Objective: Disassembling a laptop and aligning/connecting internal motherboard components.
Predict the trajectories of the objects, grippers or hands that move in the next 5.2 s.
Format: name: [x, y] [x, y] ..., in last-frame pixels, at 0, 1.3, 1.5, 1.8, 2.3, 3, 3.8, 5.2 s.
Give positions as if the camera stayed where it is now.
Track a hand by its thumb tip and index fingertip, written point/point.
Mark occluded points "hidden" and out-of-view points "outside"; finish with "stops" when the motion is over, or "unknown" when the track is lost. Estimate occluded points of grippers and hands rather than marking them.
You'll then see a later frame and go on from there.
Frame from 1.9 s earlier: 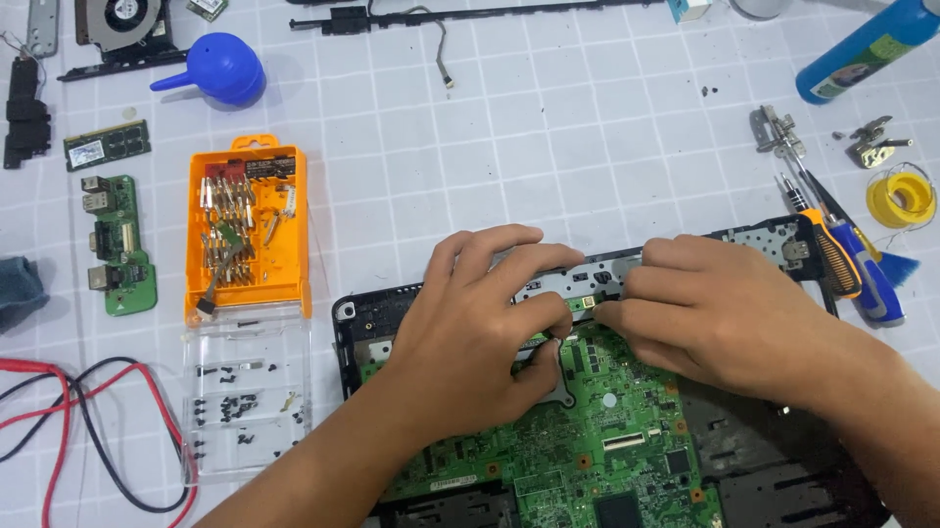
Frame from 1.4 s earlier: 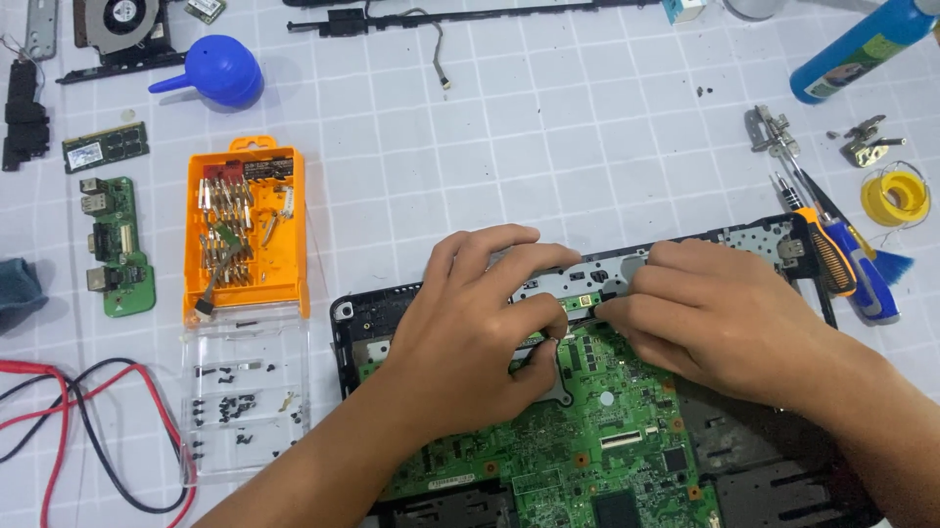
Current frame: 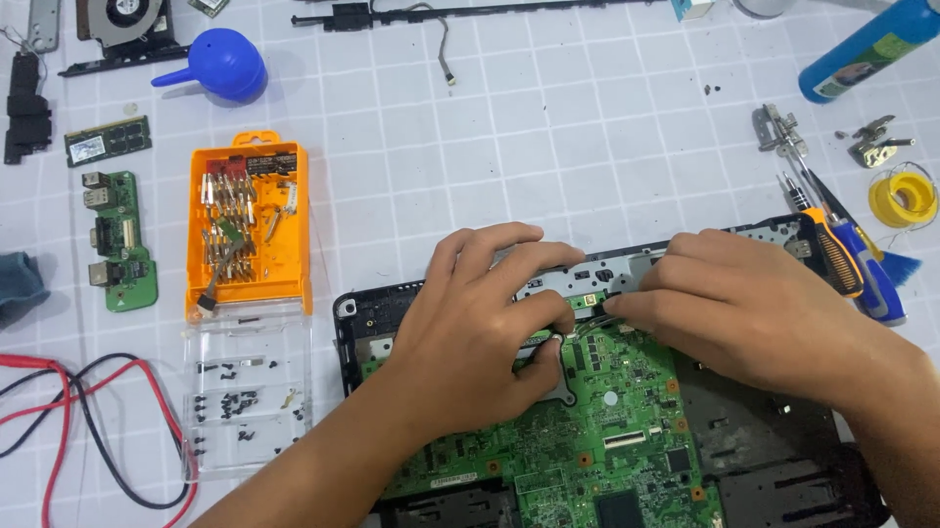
left hand: [553, 337]/[557, 333] [554, 338]/[564, 326] [553, 339]/[561, 331] [552, 336]/[555, 347] [564, 322]/[538, 351] [569, 328]/[545, 345] [563, 333]/[555, 338] [563, 338]/[570, 323]

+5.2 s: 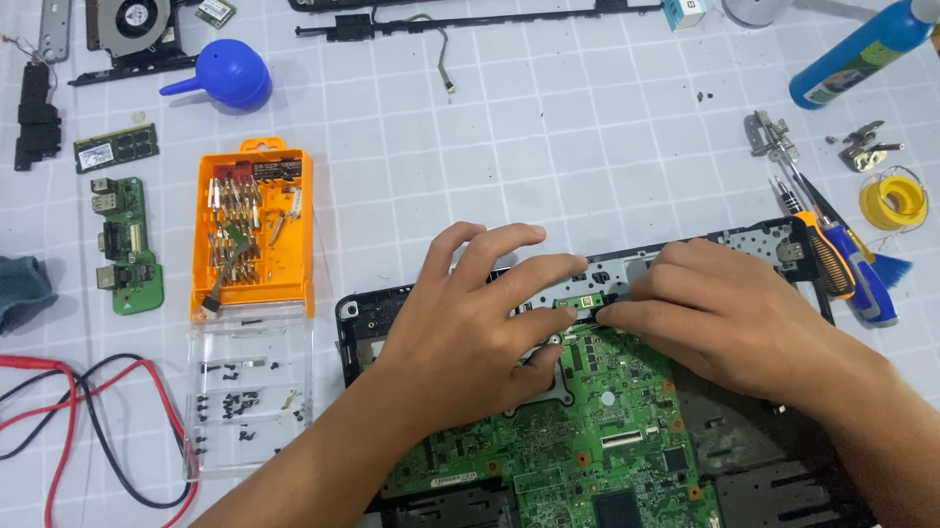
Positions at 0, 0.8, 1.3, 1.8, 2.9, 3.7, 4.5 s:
left hand: [560, 338]/[567, 323] [559, 337]/[563, 326] [562, 336]/[560, 330] [560, 334]/[547, 335] [559, 336]/[555, 334] [559, 339]/[556, 337] [561, 326]/[544, 349]
right hand: [628, 321]/[603, 312] [630, 318]/[603, 314] [628, 324]/[606, 317] [625, 322]/[606, 312] [632, 317]/[607, 308] [623, 319]/[604, 311] [652, 313]/[627, 301]

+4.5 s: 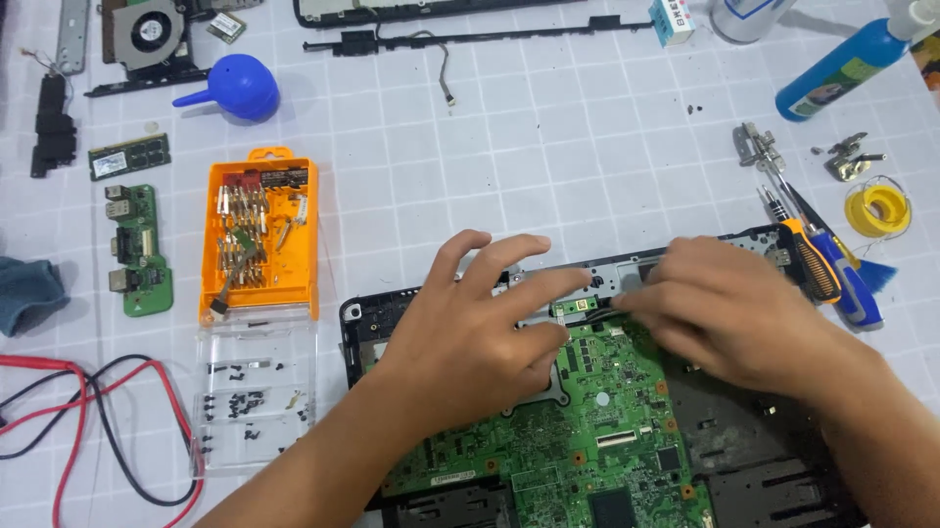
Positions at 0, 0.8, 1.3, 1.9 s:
curved metal tweezers: [602, 317] outside outside outside
left hand: [556, 327]/[540, 349] [562, 358]/[541, 351] outside outside
right hand: [644, 315]/[620, 303] outside outside [780, 516]/[794, 412]

